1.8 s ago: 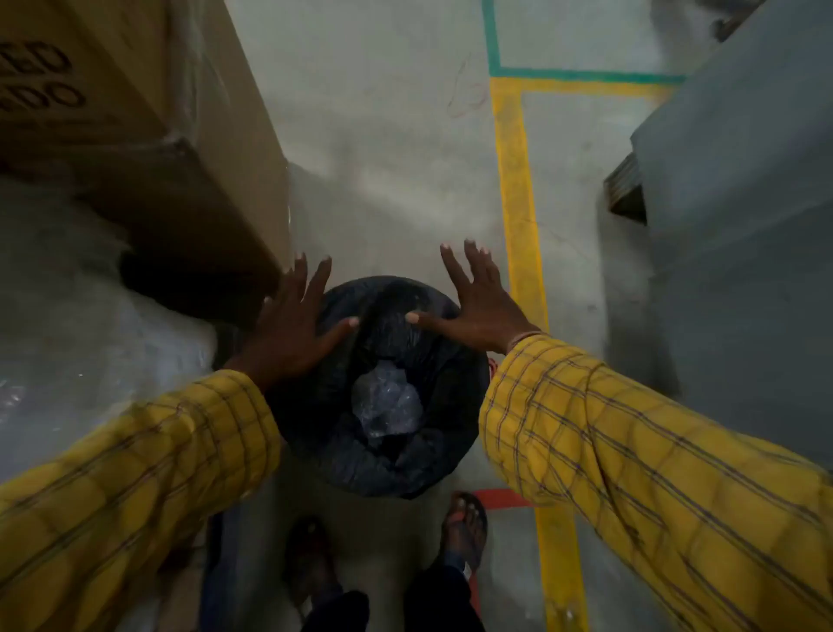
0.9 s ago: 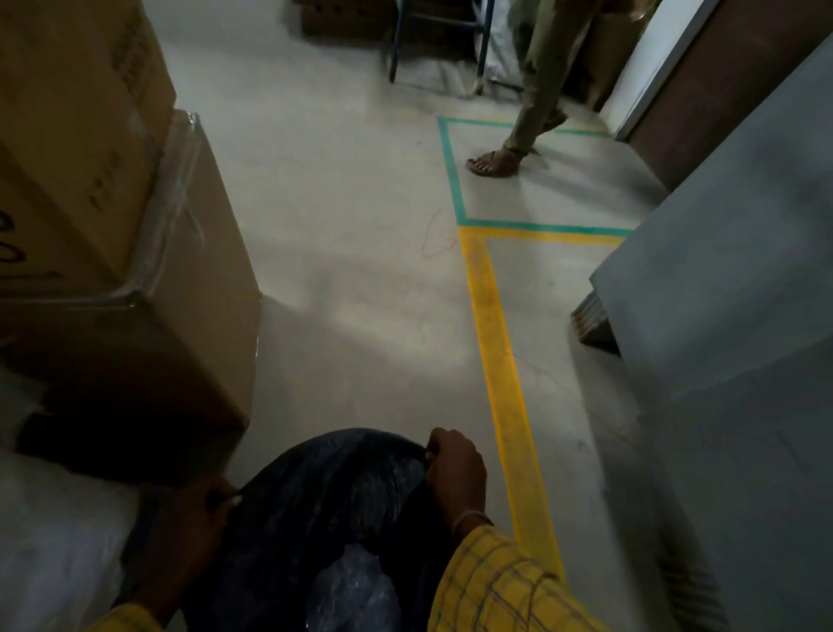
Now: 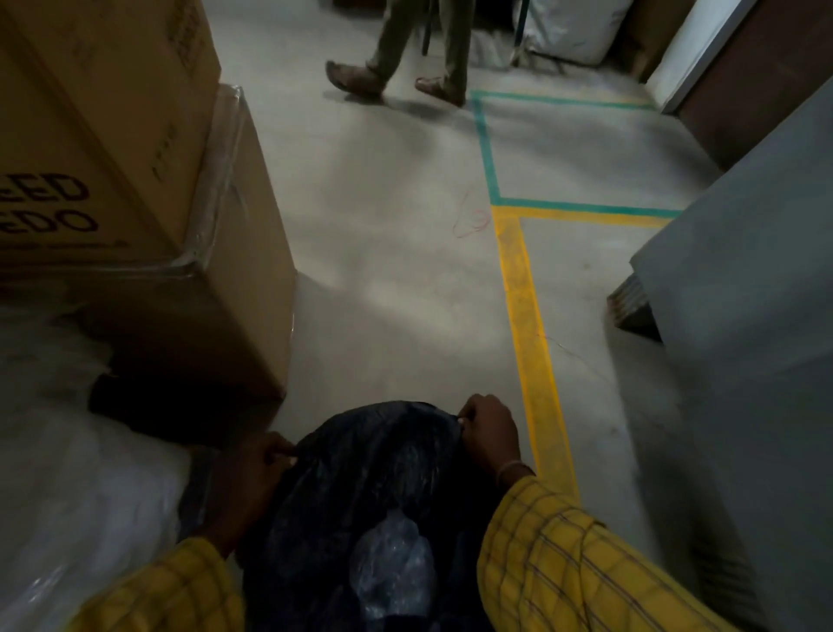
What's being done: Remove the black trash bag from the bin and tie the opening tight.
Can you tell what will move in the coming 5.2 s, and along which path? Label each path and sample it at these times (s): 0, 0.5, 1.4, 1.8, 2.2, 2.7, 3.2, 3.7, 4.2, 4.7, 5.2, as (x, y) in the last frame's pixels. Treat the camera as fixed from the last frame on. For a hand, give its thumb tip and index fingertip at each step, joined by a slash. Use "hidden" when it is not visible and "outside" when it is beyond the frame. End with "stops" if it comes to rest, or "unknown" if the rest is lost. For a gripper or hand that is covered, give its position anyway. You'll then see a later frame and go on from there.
filled black trash bag: (377, 528) (374, 536) (374, 573) (379, 621) outside outside outside outside (377, 609) (367, 592) (374, 552)
left hand: (297, 458)/(296, 455) (282, 442)/(288, 442) (302, 491)/(294, 476) (259, 555)/(271, 534) outside outside outside outside outside/(402, 617) (363, 617)/(390, 596) (288, 592)/(234, 549)
right hand: (465, 420)/(462, 424) (464, 413)/(464, 413) (469, 464)/(463, 453) (470, 536)/(493, 525) outside outside outside outside outside/(394, 600) outside (407, 567)/(411, 559)

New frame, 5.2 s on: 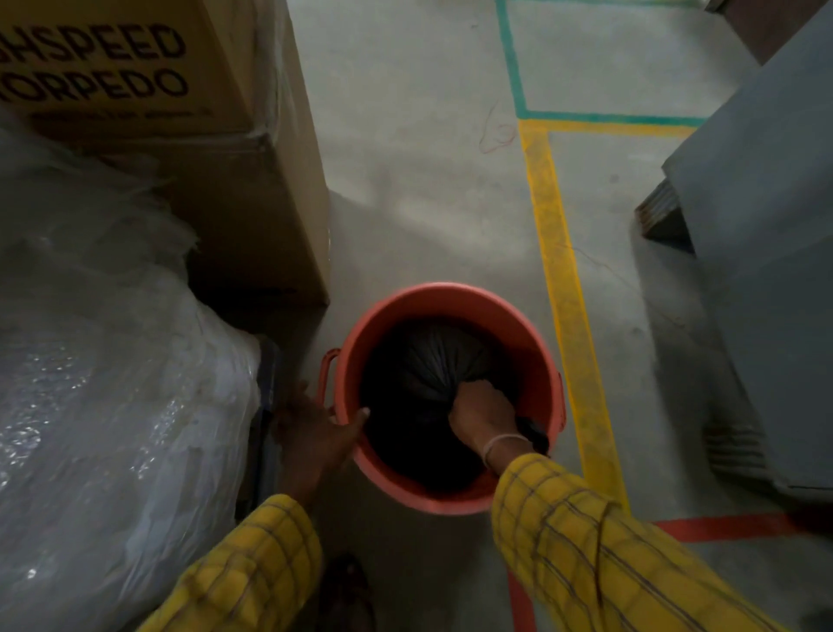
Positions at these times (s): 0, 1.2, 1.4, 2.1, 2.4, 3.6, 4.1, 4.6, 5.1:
filled black trash bag: (436, 391) (433, 406) (434, 397) (686, 462) outside outside outside outside outside
left hand: (370, 413)/(320, 388) (371, 433)/(326, 406) (367, 433)/(321, 405) (429, 412)/(406, 365) (819, 581)/(730, 466) outside outside outside/(742, 617) outside/(766, 616)
right hand: (465, 400)/(466, 400) (446, 399)/(448, 401) (459, 369)/(461, 378) outside outside outside outside/(781, 630) outside/(764, 619) (758, 620)/(746, 605)

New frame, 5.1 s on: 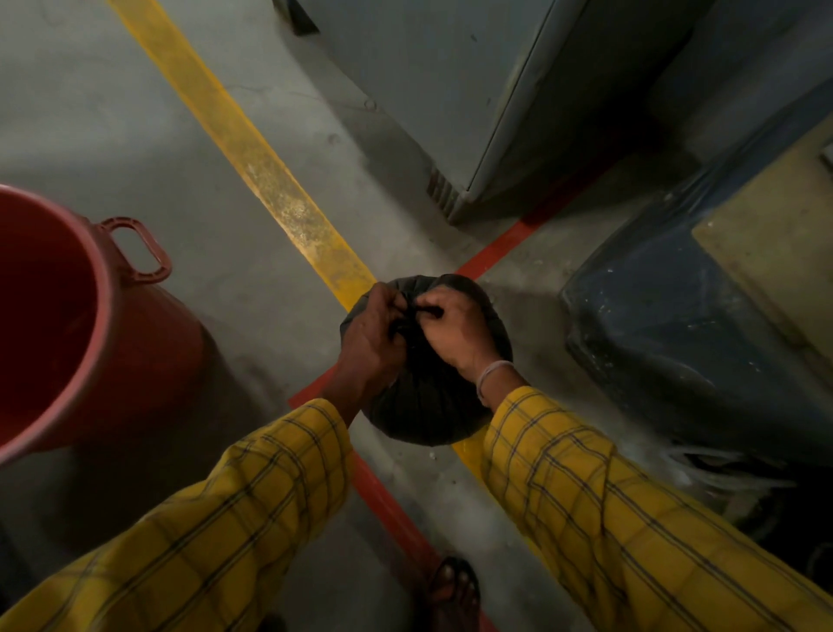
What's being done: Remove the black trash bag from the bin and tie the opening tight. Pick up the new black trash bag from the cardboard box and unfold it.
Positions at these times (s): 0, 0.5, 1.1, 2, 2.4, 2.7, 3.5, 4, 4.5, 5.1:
filled black trash bag: (426, 362) (426, 362) (419, 376) (408, 363) (405, 371) (404, 367) (399, 376) (313, 402) hidden hidden
left hand: (396, 337)/(399, 309) (412, 337)/(405, 322) (415, 335)/(399, 317) (413, 342)/(420, 328) (412, 358)/(416, 341) (440, 356)/(435, 345) (400, 358)/(400, 355) (122, 274)/(74, 169) unknown
right hand: (414, 317)/(405, 312) (430, 334)/(425, 306) (439, 351)/(430, 320) (437, 356)/(418, 337) (430, 372)/(414, 352) (434, 369)/(446, 341) (413, 383)/(420, 338) (158, 269)/(153, 106) unknown

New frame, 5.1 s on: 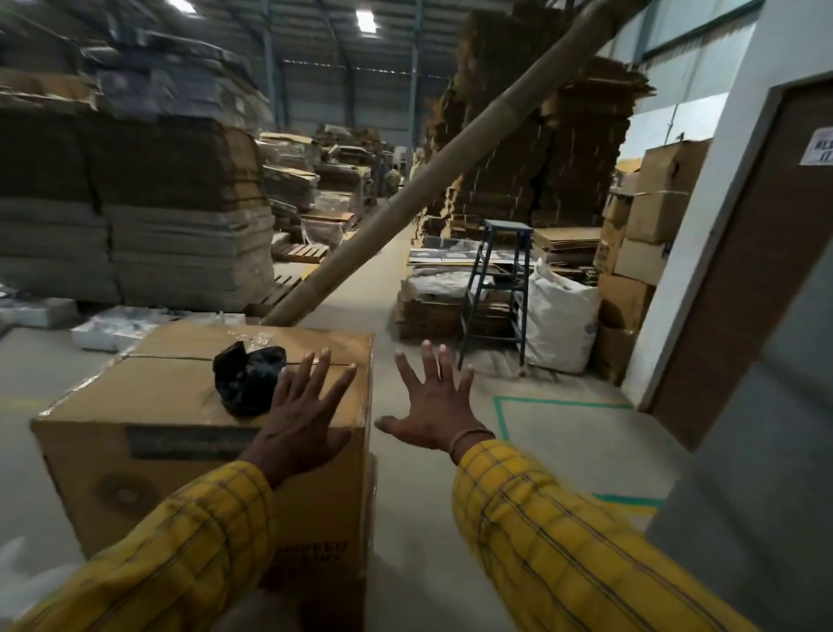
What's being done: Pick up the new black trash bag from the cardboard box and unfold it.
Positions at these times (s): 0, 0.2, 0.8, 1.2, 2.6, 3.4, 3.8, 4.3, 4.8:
new black trash bag: (247, 378) (247, 378) (247, 378) (256, 382) (244, 353) (244, 337) (236, 329) (246, 339) (178, 339)
small roll of black bags: hidden hidden hidden hidden (273, 340) (289, 343) (295, 323) (306, 335) (325, 381)
left hand: (355, 428)/(351, 362) (337, 402)/(331, 340) (277, 363)/(255, 314) (242, 382)/(250, 368) (226, 341)/(228, 340) (183, 322)/(188, 326) (151, 314)/(154, 303) (146, 300)/(134, 300) (163, 298)/(127, 284)
right hand: (377, 418)/(401, 348) (362, 390)/(383, 323) (324, 352)/(331, 291) (268, 390)/(266, 361) (269, 334)/(271, 335) (289, 337)/(284, 338) (286, 328)/(286, 328) (303, 340)/(303, 339) (304, 362)/(324, 371)

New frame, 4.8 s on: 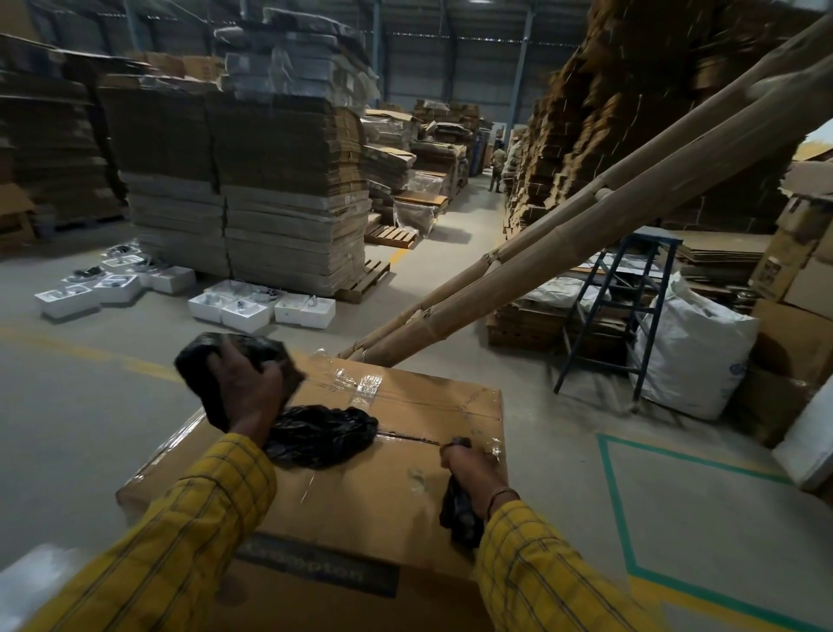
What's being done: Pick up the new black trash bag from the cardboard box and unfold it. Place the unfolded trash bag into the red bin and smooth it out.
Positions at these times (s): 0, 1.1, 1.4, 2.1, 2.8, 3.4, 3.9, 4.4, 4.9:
new black trash bag: (280, 404) (824, 485) outside outside outside outside outside outside outside
small roll of black bags: (459, 502) (421, 488) (409, 484) stops
left hand: (268, 365)/(229, 342) outside/(780, 351) outside outside outside outside unknown
right hand: (429, 458)/(448, 462) outside outside unknown

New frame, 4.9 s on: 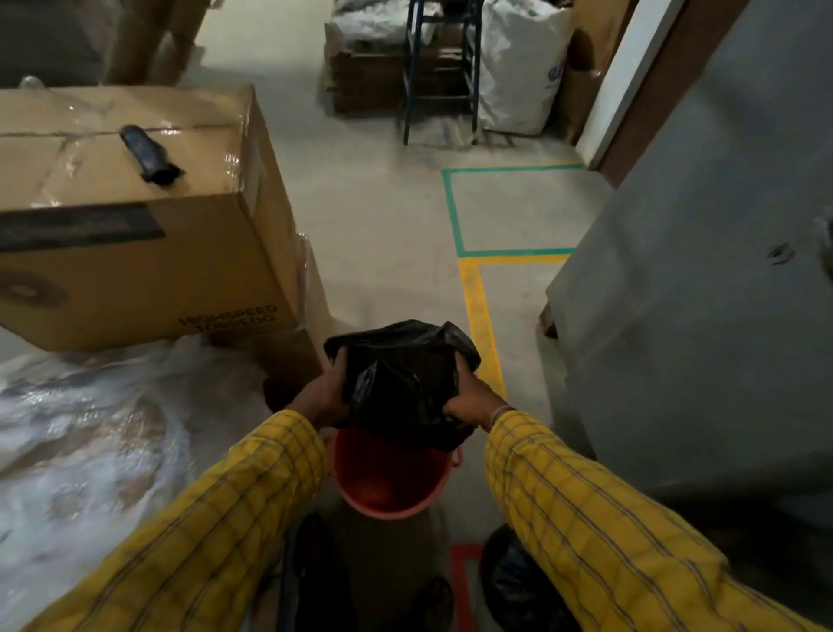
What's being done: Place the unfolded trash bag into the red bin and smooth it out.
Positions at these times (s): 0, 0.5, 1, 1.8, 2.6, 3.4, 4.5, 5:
new black trash bag: (404, 384) (377, 416) (389, 432) (384, 433) (386, 441) (387, 454) stops
left hand: (345, 407)/(331, 349) (301, 412)/(294, 368) (317, 446)/(313, 396) (332, 418)/(323, 393) (334, 452)/(336, 430) (345, 494)/(327, 440) (355, 473)/(353, 464) (364, 483)/(368, 473)
right hand: (447, 408)/(457, 347) (442, 424)/(448, 394) (456, 428)/(465, 408) (444, 431)/(445, 406) (448, 472)/(450, 435) (413, 513)/(444, 469) (408, 486)/(418, 458) (399, 482)/(402, 466)

